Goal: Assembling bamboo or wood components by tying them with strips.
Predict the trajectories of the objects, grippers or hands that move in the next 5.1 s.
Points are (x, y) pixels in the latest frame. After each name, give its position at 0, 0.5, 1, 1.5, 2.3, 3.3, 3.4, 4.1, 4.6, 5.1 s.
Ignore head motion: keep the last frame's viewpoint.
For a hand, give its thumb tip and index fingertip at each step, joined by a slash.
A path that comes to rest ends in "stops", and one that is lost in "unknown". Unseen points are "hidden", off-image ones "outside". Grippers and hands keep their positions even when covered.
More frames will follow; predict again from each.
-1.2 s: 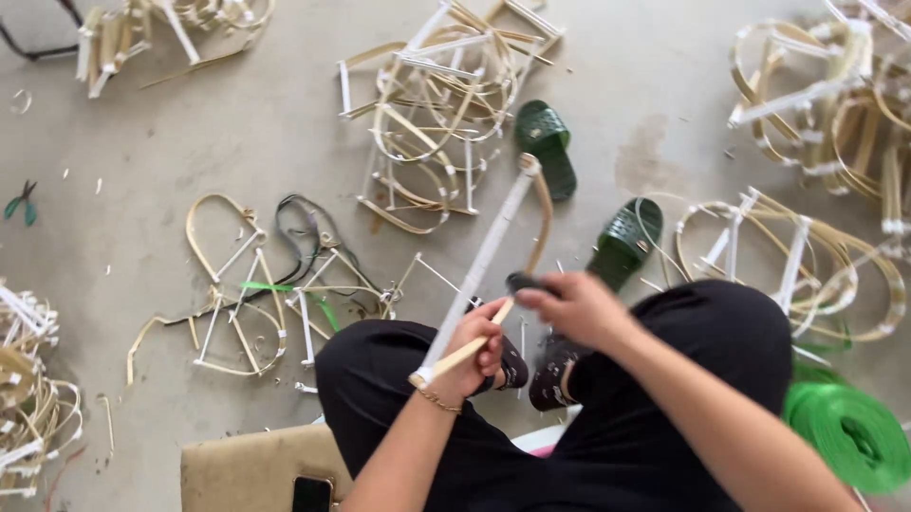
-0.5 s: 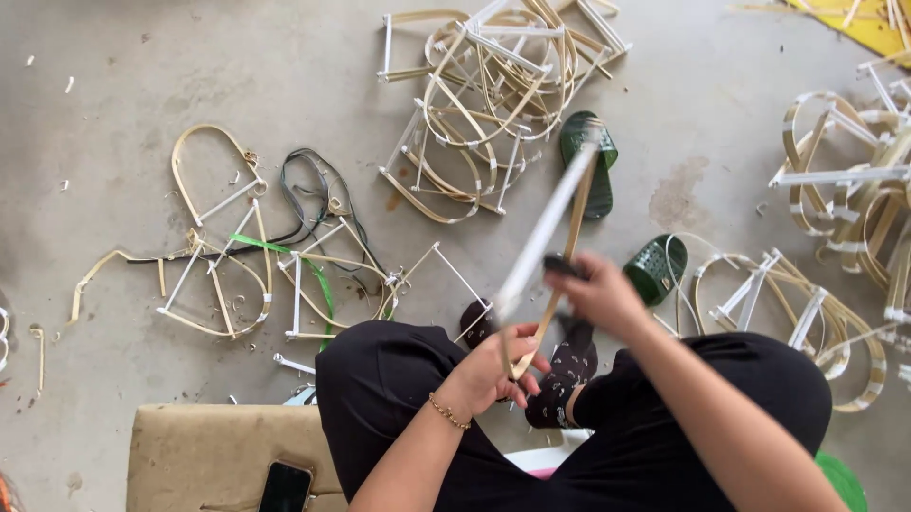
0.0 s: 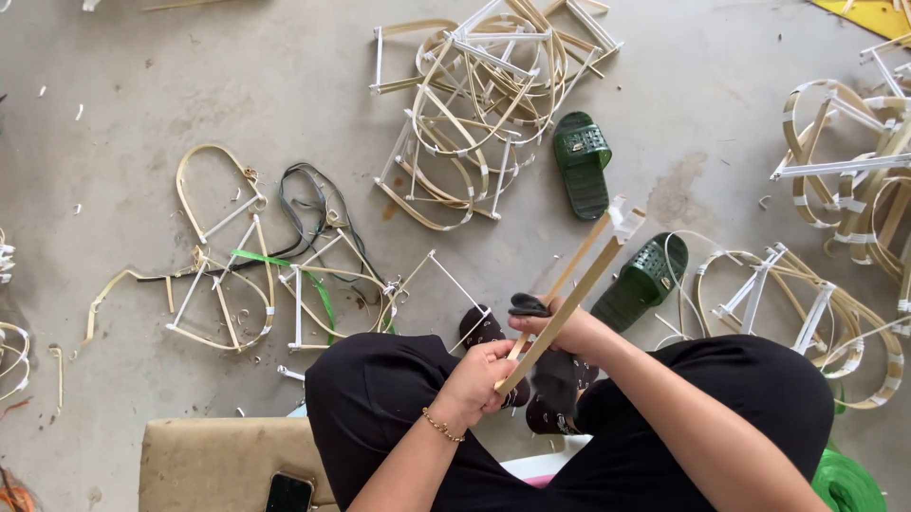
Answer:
wide U-shaped bamboo frame with white crossbar: (567, 299) (571, 299) (553, 231) (577, 269) (565, 302) (563, 324) (530, 317) (623, 216) (631, 204) (713, 228)
thin U-shaped bamboo frame with white crossbar: (434, 302) (434, 302) (434, 302) (434, 302) (434, 302) hidden hidden (419, 322) (359, 314) (444, 306)
dark gray cloth: (541, 327) (619, 264) (534, 327) (573, 277) (618, 300) hidden hidden hidden hidden hidden
left hand: (515, 363)/(533, 347) (515, 362)/(533, 352) (472, 310)/(465, 285) (505, 331)/(516, 306) (523, 371)/(541, 351) (454, 283)/(495, 246) (434, 283)/(468, 245) (458, 349)/(442, 342) (337, 332)/(316, 317) (338, 287)/(327, 246)
right hand: (524, 302)/(533, 282) (582, 261)/(578, 250) (539, 286)/(521, 287) (581, 254)/(567, 244) (594, 245)/(609, 232) (663, 292)/(689, 241) (601, 292)/(606, 251) (694, 248)/(682, 246) (706, 238)/(692, 235) (788, 268)/(753, 268)

